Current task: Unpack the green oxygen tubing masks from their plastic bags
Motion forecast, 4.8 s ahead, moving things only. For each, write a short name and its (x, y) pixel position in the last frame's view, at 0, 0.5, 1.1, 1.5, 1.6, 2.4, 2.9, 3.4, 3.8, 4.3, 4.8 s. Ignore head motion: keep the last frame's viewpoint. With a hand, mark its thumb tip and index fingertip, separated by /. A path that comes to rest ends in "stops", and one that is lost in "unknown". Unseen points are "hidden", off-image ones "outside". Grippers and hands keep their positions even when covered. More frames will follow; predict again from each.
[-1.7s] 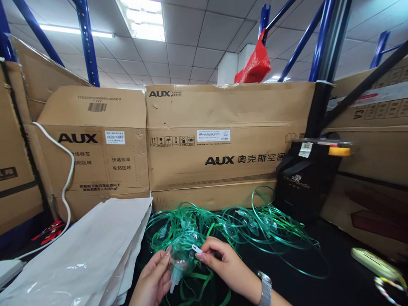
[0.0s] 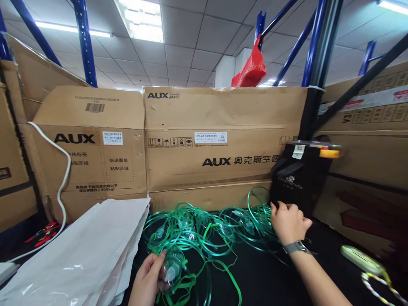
clear green oxygen mask: (172, 267) (183, 269) (184, 259) (185, 264) (185, 264) (181, 279) (169, 261) (170, 256) (179, 265) (266, 207) hidden
green elastic strap: (220, 270) hidden hidden hidden hidden hidden hidden (188, 287) (204, 279) (222, 271) (222, 271)
left hand: (171, 250)/(161, 268) (179, 255)/(174, 270) (185, 286)/(185, 265) (182, 272)/(186, 275) (182, 272)/(185, 273) (179, 270)/(183, 280) (165, 252)/(167, 263) (163, 249)/(165, 246) (172, 250)/(179, 252) (178, 268)/(169, 277) (184, 291)/(176, 300)
right hand: (272, 201)/(270, 205) (184, 276)/(196, 275) (194, 252)/(198, 258) (188, 269)/(194, 268) (187, 267)/(194, 268) (186, 283)/(194, 281) (190, 298)/(194, 296) (208, 245)/(206, 229) (190, 265)/(191, 267) (271, 197)/(272, 206) (246, 205)/(250, 205)

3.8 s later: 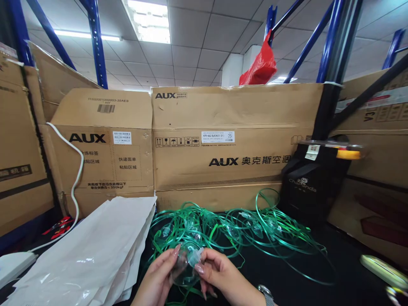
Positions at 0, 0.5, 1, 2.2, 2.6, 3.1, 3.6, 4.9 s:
clear green oxygen mask: (186, 265) (276, 210) hidden hidden hidden hidden hidden hidden
clear green oxygen mask: hidden (177, 262) (175, 263) (186, 273) (180, 276) (177, 268) (179, 265) (196, 267)
green elastic strap: (211, 281) (229, 274) (229, 274) (217, 238) (236, 235) (272, 198) (314, 233) (313, 230)
left hand: (179, 250)/(185, 252) (184, 268)/(175, 276) (190, 291)/(182, 300) (189, 278)/(191, 269) (170, 245)/(175, 248) (185, 265)/(176, 259) (180, 267)/(175, 261) (192, 265)/(193, 264)
right hand: (197, 266)/(198, 268) (282, 199)/(283, 209) (255, 207)/(259, 207) (229, 226)/(228, 223) (240, 215)/(237, 216) (275, 198)/(271, 187) (273, 206)/(278, 199) (205, 253)/(210, 267)

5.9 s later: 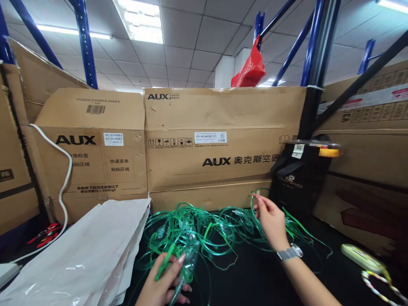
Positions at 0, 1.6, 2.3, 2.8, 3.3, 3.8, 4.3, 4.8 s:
clear green oxygen mask: (189, 262) (204, 251) (194, 279) (200, 271) (214, 233) (197, 268) (193, 283) (194, 264)
green oxygen tubing: hidden (185, 286) (185, 286) (186, 286) (188, 252) hidden hidden hidden
left hand: (183, 256)/(176, 262) (171, 246)/(186, 255) (186, 272)/(183, 290) unknown
right hand: (260, 197)/(253, 196) (206, 239)/(205, 237) (190, 261)/(201, 273) (196, 244)/(204, 263) (218, 218)/(221, 235) (201, 250)/(204, 262) (194, 266)/(201, 273) (204, 244)/(198, 240)

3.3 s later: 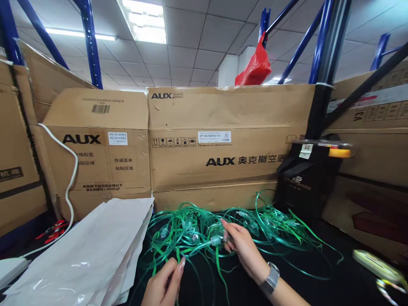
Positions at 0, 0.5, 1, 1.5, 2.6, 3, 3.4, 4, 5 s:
clear green oxygen mask: (218, 235) (201, 270) (197, 285) (198, 266) (205, 286) (201, 285) (191, 271) (181, 248) (174, 237)
green oxygen tubing: (191, 252) hidden hidden hidden hidden hidden hidden (179, 282) (196, 276)
right hand: (222, 219)/(225, 236) (205, 252)/(208, 264) (198, 268)/(205, 275) (208, 246)/(202, 241) (206, 270)/(205, 274) (204, 268)/(211, 273) (207, 258)/(216, 269) (203, 250)/(205, 254) unknown

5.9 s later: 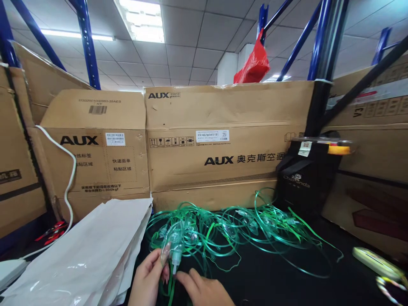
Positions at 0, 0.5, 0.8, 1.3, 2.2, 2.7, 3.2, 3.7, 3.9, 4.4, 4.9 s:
clear green oxygen mask: (175, 242) (175, 243) (176, 244) (180, 248) (288, 199) (287, 218) hidden hidden hidden hidden hidden
green oxygen tubing: (200, 273) (200, 273) (200, 273) (200, 273) (200, 273) (200, 273) (200, 273) (196, 257) (204, 254) (272, 202) (273, 230)
left hand: (169, 250)/(169, 266) (170, 251)/(170, 266) (170, 252)/(171, 266) (174, 255)/(175, 267) (181, 259)/(189, 271) (181, 260)/(190, 272) (169, 273)/(176, 254) (167, 273)/(172, 250) (171, 266)/(172, 248) (174, 263)/(175, 249) (175, 266)/(177, 252)
right hand: (176, 300)/(178, 282) outside/(189, 300) (237, 207)/(238, 212) (270, 203)/(272, 190) (279, 197)/(290, 192) (286, 213)/(284, 207) (222, 234)/(212, 230) (218, 264)/(209, 252) (216, 241)/(213, 247) (285, 193)/(278, 194) (291, 213)/(290, 215)

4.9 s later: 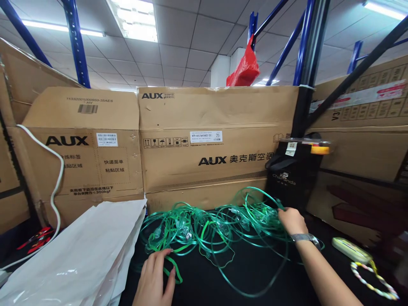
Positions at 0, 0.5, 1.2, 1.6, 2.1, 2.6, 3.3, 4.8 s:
green oxygen tubing: (263, 225) (275, 226) stops
green oxygen tubing: hidden (222, 256) (243, 212) (257, 199) (253, 217) (254, 216) (242, 205) (262, 217)
right hand: (279, 209)/(278, 211) (224, 243)/(226, 248) (243, 196)/(243, 204) (254, 196)/(257, 196) (249, 221)/(249, 223) (235, 214)/(237, 209) (247, 199)/(244, 199) (219, 215)/(219, 224)

